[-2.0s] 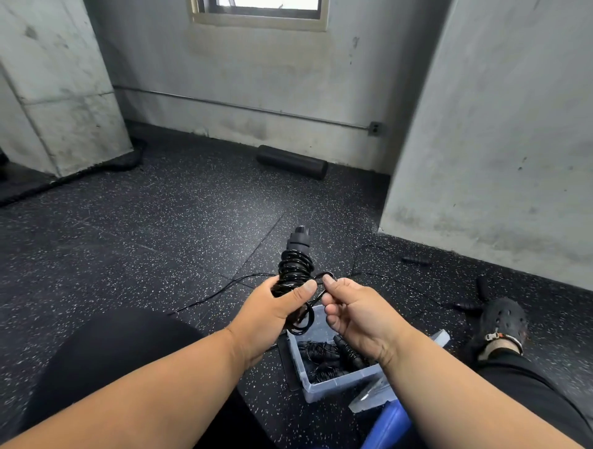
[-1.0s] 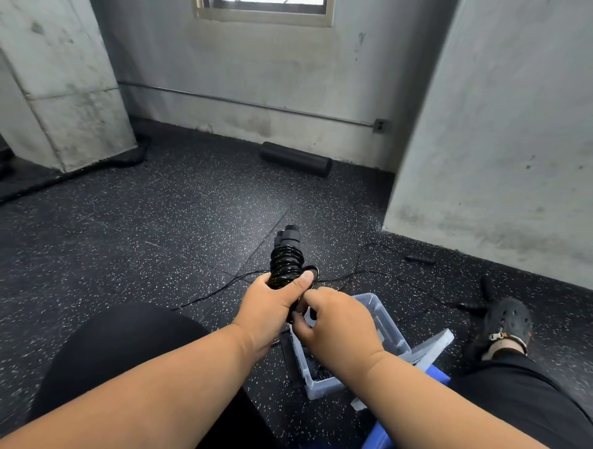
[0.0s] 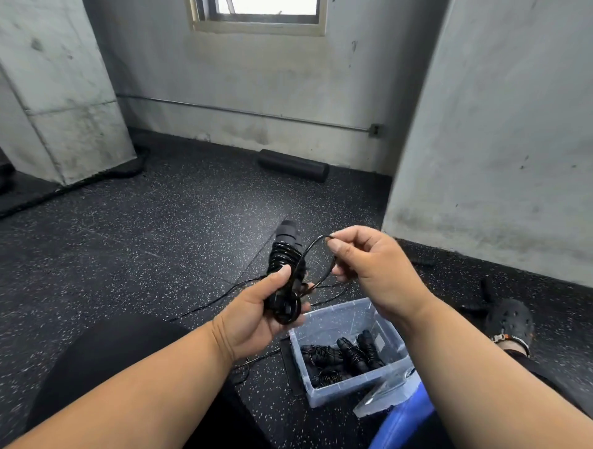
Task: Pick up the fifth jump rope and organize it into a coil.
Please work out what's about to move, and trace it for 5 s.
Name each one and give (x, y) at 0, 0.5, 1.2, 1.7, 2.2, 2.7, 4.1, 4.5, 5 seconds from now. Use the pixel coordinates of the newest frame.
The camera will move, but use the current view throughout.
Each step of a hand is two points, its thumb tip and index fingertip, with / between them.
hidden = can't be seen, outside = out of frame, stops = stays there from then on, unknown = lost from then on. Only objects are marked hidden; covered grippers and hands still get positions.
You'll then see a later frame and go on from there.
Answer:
black jump rope: (286, 270) (296, 289) (297, 305) (283, 293) (284, 298) (289, 298) (282, 273) (287, 282) (285, 277)
left hand: (297, 273)/(310, 281) (290, 269)/(328, 287) (300, 266)/(325, 286) (295, 268)/(302, 281) (289, 281)/(314, 295) (302, 278)/(316, 292) (287, 249)/(290, 260) (293, 256)/(293, 266) (292, 240)/(300, 262)
right hand: (329, 246)/(329, 247) (313, 273)/(314, 276) (308, 280)/(322, 291) (307, 284)/(301, 287) (296, 289)/(297, 280) (293, 278)/(308, 282) (292, 259)/(304, 260) (305, 274)/(311, 269) (297, 259)/(311, 262)

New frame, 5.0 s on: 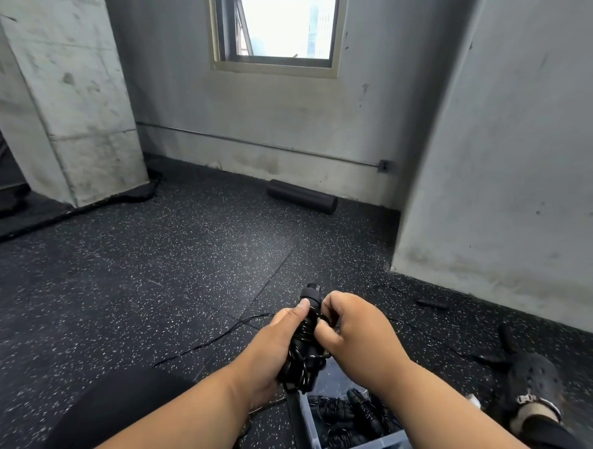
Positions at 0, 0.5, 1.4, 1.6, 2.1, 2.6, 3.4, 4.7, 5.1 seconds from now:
black jump rope: (305, 341) (310, 351) (316, 348) (314, 347) (311, 354) (310, 355) (316, 360) (320, 369) (323, 375)
left hand: (313, 300)/(319, 319) (315, 317)/(316, 329) (325, 318)/(324, 327) (322, 317)/(321, 325) (314, 308)/(321, 326) (311, 328)/(330, 336) (322, 333)/(320, 335) (326, 338)/(324, 345) (336, 343)/(329, 348)
right hand: (319, 321)/(334, 326) (331, 331)/(324, 334) (334, 327)/(343, 334) (333, 324)/(341, 333) (329, 333)/(325, 333) (328, 338)/(335, 341) (329, 345)/(332, 339) (340, 348)/(332, 347) (336, 359)/(347, 350)

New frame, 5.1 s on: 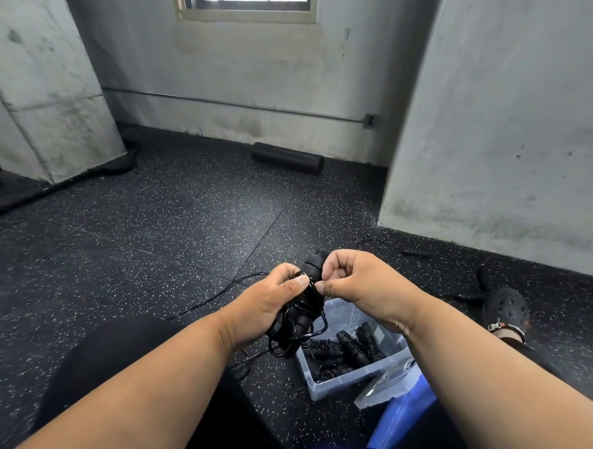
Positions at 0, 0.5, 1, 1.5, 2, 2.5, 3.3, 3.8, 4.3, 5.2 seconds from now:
black jump rope: (301, 305) (306, 308) (305, 308) (303, 307) (301, 308) (302, 301) (298, 289) (299, 287) (302, 297) (298, 298)
left hand: (312, 276)/(308, 284) (311, 272)/(316, 285) (306, 281)/(311, 278) (303, 279)/(311, 274) (300, 278)/(308, 277) (297, 292)/(306, 271) (302, 271)/(299, 268) (302, 264)/(296, 266) (301, 268)/(299, 269) (306, 272)/(296, 271)
right hand: (313, 290)/(322, 281) (316, 287)/(321, 279) (310, 284)/(306, 283) (315, 278)/(319, 280) (312, 279)/(303, 282) (309, 286)/(311, 285) (310, 280)/(319, 278) (320, 276)/(313, 275) (317, 275)/(312, 274) (313, 279)/(314, 279)

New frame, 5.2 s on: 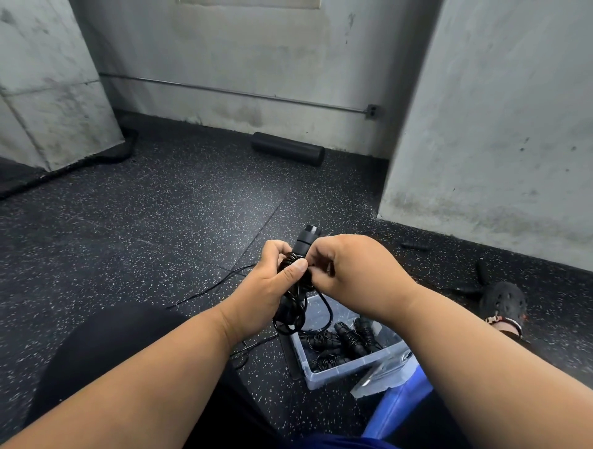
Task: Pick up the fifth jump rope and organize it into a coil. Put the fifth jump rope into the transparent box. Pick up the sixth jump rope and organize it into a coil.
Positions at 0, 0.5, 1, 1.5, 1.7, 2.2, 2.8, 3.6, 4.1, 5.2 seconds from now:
black jump rope: (296, 285) (306, 284) (303, 285) (310, 287) (312, 283) (315, 284) (338, 311) (317, 343) stops
black jump rope: hidden hidden hidden hidden hidden hidden (287, 347) (287, 347) (257, 339) (273, 206)
left hand: (304, 262)/(294, 260) (308, 260)/(304, 267) (309, 260)/(311, 272) (326, 308)/(315, 273) (325, 305)/(318, 272) (335, 299)/(309, 256) (311, 265)/(304, 260) (273, 253)/(283, 244) (245, 266)/(255, 253) (274, 237)/(235, 207)
right hand: (311, 268)/(312, 269) (333, 265)/(338, 265) (346, 246)/(337, 236) (332, 255)/(329, 242) (338, 244)/(336, 237) (316, 273)/(307, 280) (318, 314)/(333, 322) (287, 300)/(286, 299) (264, 334)/(262, 327) (269, 206)/(267, 203)

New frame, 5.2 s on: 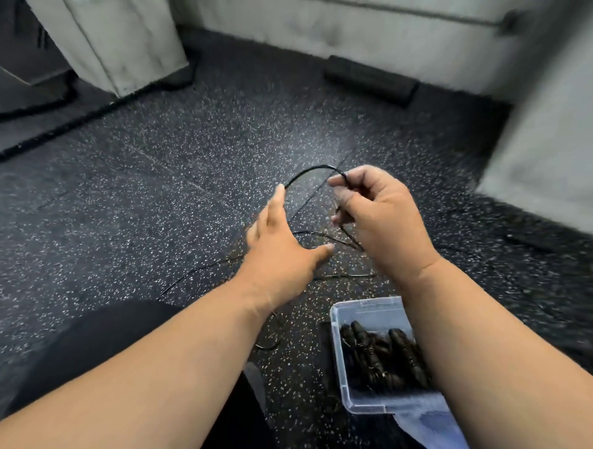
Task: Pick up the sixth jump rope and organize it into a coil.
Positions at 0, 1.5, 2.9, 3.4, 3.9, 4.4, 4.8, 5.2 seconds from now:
black jump rope: (341, 199) outside hidden hidden outside outside outside outside
left hand: (335, 244)/(280, 182) (340, 307)/(325, 233) (423, 263)/(436, 167) outside (348, 411)/(339, 444) (414, 288)/(446, 328) unknown
right hand: (335, 192)/(331, 190) (437, 381)/outside (536, 379)/outside unknown

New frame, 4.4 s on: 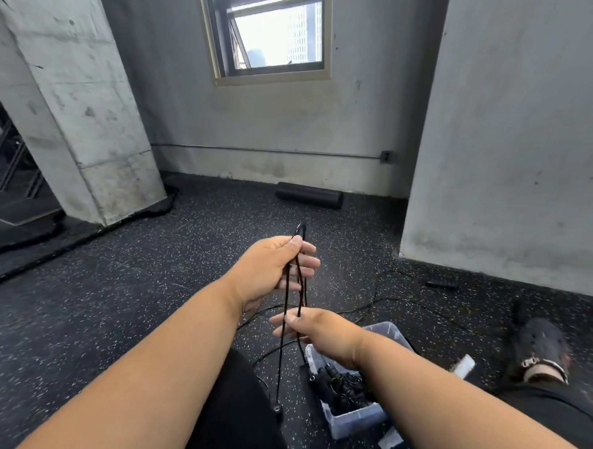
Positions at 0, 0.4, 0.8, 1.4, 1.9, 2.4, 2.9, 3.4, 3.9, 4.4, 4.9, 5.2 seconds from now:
black jump rope: (295, 296) (290, 326) (309, 342) (313, 345) (305, 351) (304, 355) (307, 363) (312, 358) (315, 359) (310, 319) (306, 330) (306, 329)
left hand: (298, 238)/(311, 252) (272, 180)/(288, 188) (286, 304)/(300, 294) (297, 293)/(308, 304) (277, 277)/(292, 278) (264, 276)/(280, 276) (264, 281)/(278, 282) (259, 281)/(271, 282) (256, 282)/(251, 294) (298, 294)/(282, 330) (312, 357)/(292, 338) (314, 362)/(295, 336)
right hand: (284, 319)/(272, 321) (285, 318)/(282, 339) (308, 263)/(299, 279) (327, 261)/(307, 269) (300, 346)/(285, 330) (301, 353)/(283, 341) (300, 360)/(280, 362) (298, 342)/(286, 366) (296, 351)/(288, 353) (322, 338)/(318, 313) (327, 340)/(323, 319) (329, 327)/(322, 312)

